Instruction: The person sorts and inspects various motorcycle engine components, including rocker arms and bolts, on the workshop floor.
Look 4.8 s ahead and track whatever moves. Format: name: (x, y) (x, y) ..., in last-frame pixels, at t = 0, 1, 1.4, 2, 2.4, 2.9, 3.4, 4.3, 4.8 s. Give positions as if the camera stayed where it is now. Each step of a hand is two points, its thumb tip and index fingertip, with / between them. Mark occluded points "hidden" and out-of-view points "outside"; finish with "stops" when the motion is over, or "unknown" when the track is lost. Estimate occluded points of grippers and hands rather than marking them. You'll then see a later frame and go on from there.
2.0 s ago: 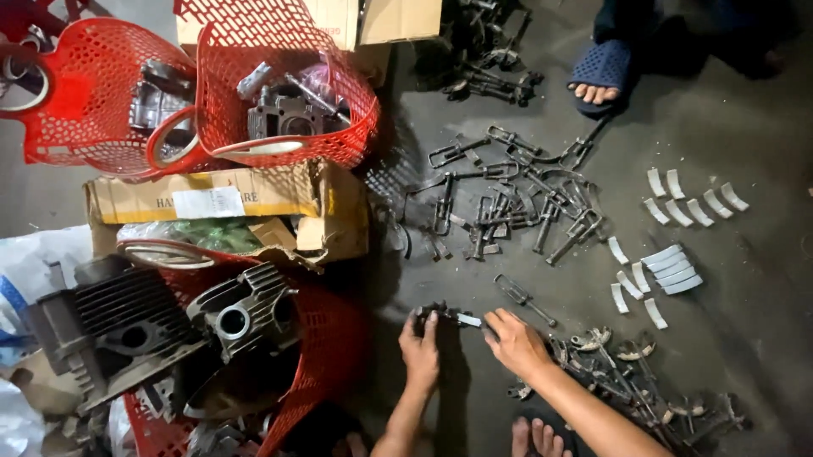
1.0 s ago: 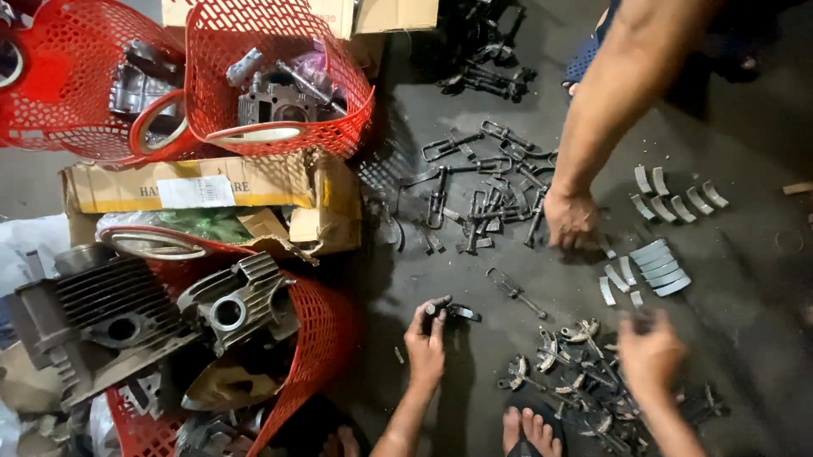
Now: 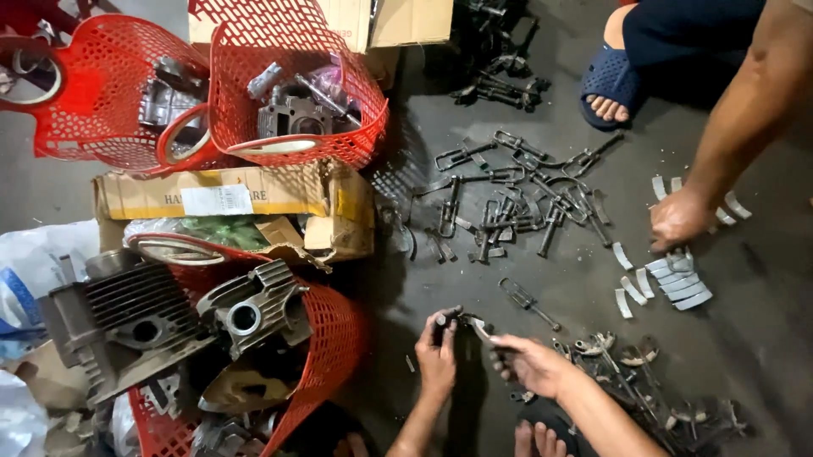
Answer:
left hand: (452, 323)/(454, 312) (452, 327)/(455, 315) (453, 327)/(455, 314) (451, 324)/(452, 312) (452, 325)/(452, 313) (453, 325)/(453, 313) (463, 320)/(459, 309) (456, 337)/(467, 302) (476, 323)/(439, 314)
right hand: (503, 338)/(498, 347) (487, 323)/(485, 334) (498, 298)/(506, 305) (510, 312)/(518, 315) (503, 335)/(512, 326) (500, 338)/(494, 318) (487, 338)/(485, 317) (474, 332)/(473, 308) (481, 332)/(483, 317)

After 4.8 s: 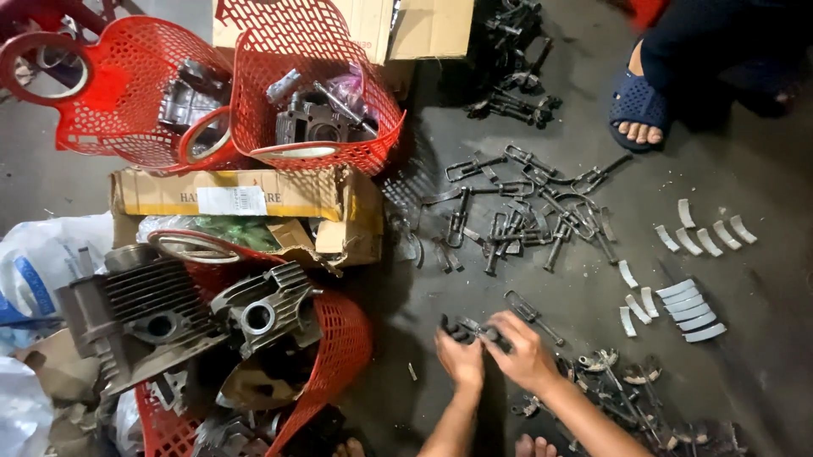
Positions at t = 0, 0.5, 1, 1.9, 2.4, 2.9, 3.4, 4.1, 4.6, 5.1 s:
dark clutch shoe with screw clamp: (469, 330) (476, 337) outside outside outside outside outside outside outside outside
left hand: (480, 331)/(444, 321) (475, 339)/(459, 316) outside outside outside outside outside outside outside outside
right hand: (486, 340)/(488, 325) (506, 356)/(512, 350) outside outside outside outside outside outside outside outside

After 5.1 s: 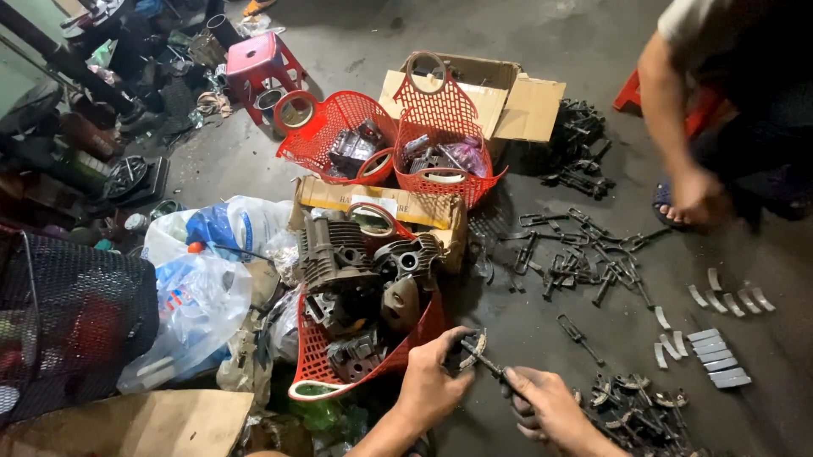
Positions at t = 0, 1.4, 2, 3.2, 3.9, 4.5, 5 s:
dark clutch shoe with screw clamp: (479, 358) (504, 378) (503, 379) (494, 369) (500, 370) (486, 359) (480, 351)
metal loop clamp with long bolt: (578, 338) (578, 338) (578, 338) (578, 338) (578, 338) (578, 338) (550, 314)
left hand: (469, 368)/(469, 329) (493, 396)/(498, 360) (493, 396)/(497, 361) (484, 388)/(484, 343) (501, 385)/(498, 332) (475, 363)/(471, 328) (472, 360)/(467, 331)
right hand: (511, 374)/(506, 388) (509, 372)/(506, 358) (509, 373)/(507, 361) (505, 402)/(517, 392) (516, 413)/(519, 396) (573, 313)/(581, 306) (553, 329)/(565, 309)

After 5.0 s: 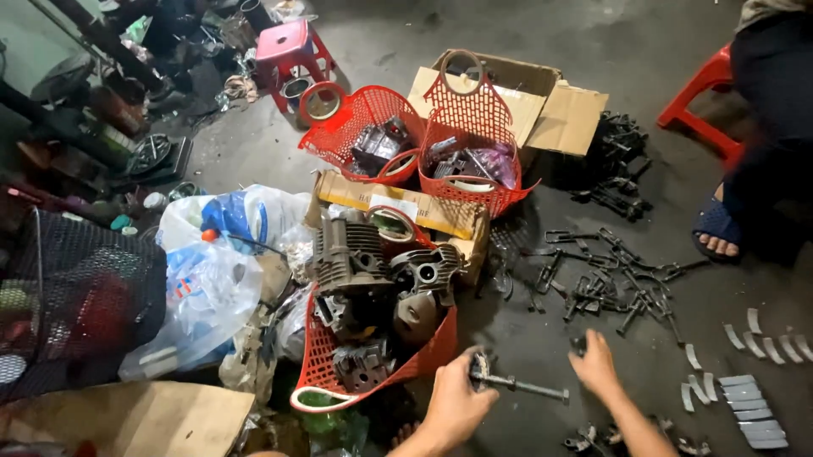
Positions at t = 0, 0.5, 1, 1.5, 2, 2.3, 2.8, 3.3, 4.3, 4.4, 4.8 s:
dark clutch shoe with screw clamp: (500, 381) (509, 391) (509, 403) (511, 398) (509, 368) (507, 360) (512, 365) (521, 348) hidden hidden hidden
metal loop clamp with long bolt: (578, 345) outside outside outside (599, 417) (592, 393) (579, 391) (594, 379) (647, 414) (649, 416) (659, 422)
left hand: (491, 390)/(487, 357) (499, 396)/(505, 383) (503, 413)/(516, 406) (508, 410)/(520, 402) (504, 374)/(510, 354) (492, 359)/(501, 330) (491, 366)/(507, 334) (510, 362)/(511, 314) (520, 339)/(517, 324) (524, 322)/(520, 312) (540, 252)/(532, 246)
right hand: (571, 351)/(586, 331) (541, 420)/(564, 385) (540, 415)/(559, 397) (542, 393)/(563, 398) (565, 357)/(560, 366) (570, 347)/(554, 373) (562, 359)/(558, 391) (580, 343)/(568, 369) outside outside (665, 448)/(669, 417)

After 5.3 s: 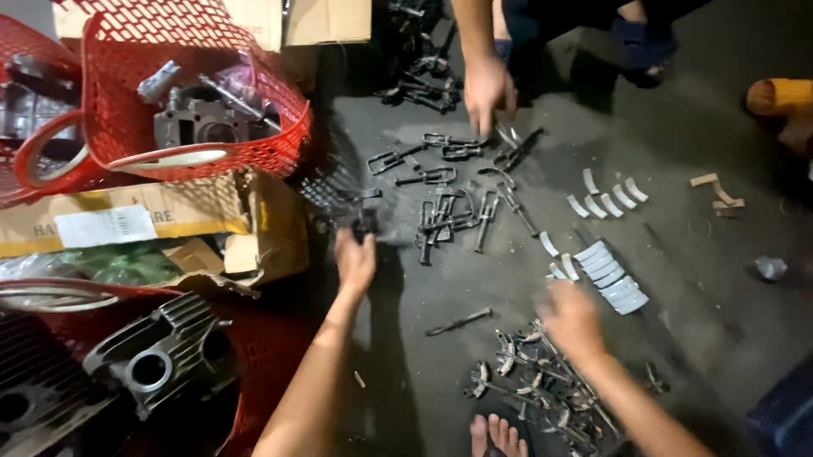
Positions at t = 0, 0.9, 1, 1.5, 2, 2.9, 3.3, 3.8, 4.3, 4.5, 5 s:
dark clutch shoe with screw clamp: (363, 223) (378, 317) (382, 315) (377, 311) (400, 318) (409, 308) (410, 308) (406, 309) (407, 311) (407, 309) (415, 310)
pale curved lining strip: hidden (628, 299) (629, 302) (577, 323) (439, 321) (432, 306) (434, 305) (428, 306) (430, 308) (428, 308) hidden
left hand: (371, 237)/(354, 224) (378, 321)/(370, 320) (379, 321)/(371, 319) (365, 317)/(365, 310) (394, 320)/(394, 314) (406, 310)/(400, 303) stops
right hand: (544, 307)/(551, 290) (646, 304)/(655, 287) (647, 308)/(653, 291) (595, 342)/(610, 325) (459, 329)/(462, 307) (511, 304)/(524, 293) (547, 314)/(560, 313) (439, 314)/(438, 321) (439, 307)/(438, 318) (436, 304)/(435, 317) (434, 250)/(448, 255)

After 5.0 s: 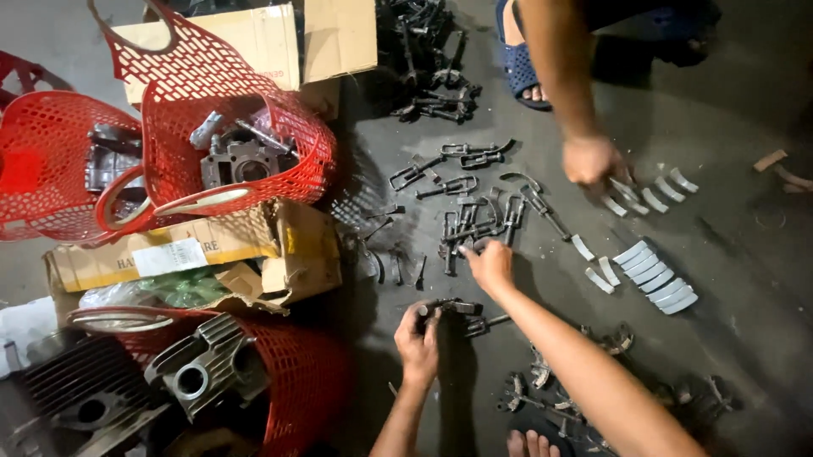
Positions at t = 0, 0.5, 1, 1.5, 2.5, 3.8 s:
dark clutch shoe with screw clamp: (445, 308) (444, 309) (444, 309) (447, 309) (445, 306) (470, 326)
curved steel backing band: (471, 246) (518, 290) (511, 308) (466, 303) hidden hidden
left hand: (436, 311)/(430, 306) (435, 311)/(428, 305) (436, 311)/(429, 304) (439, 307)/(433, 301) (443, 310)/(437, 296) (469, 325)/(460, 312)
right hand: (462, 248)/(477, 252) (524, 292)/(539, 283) (516, 308)/(525, 303) (484, 317)/(490, 307) (473, 321)/(467, 303) (489, 340)/(493, 328)

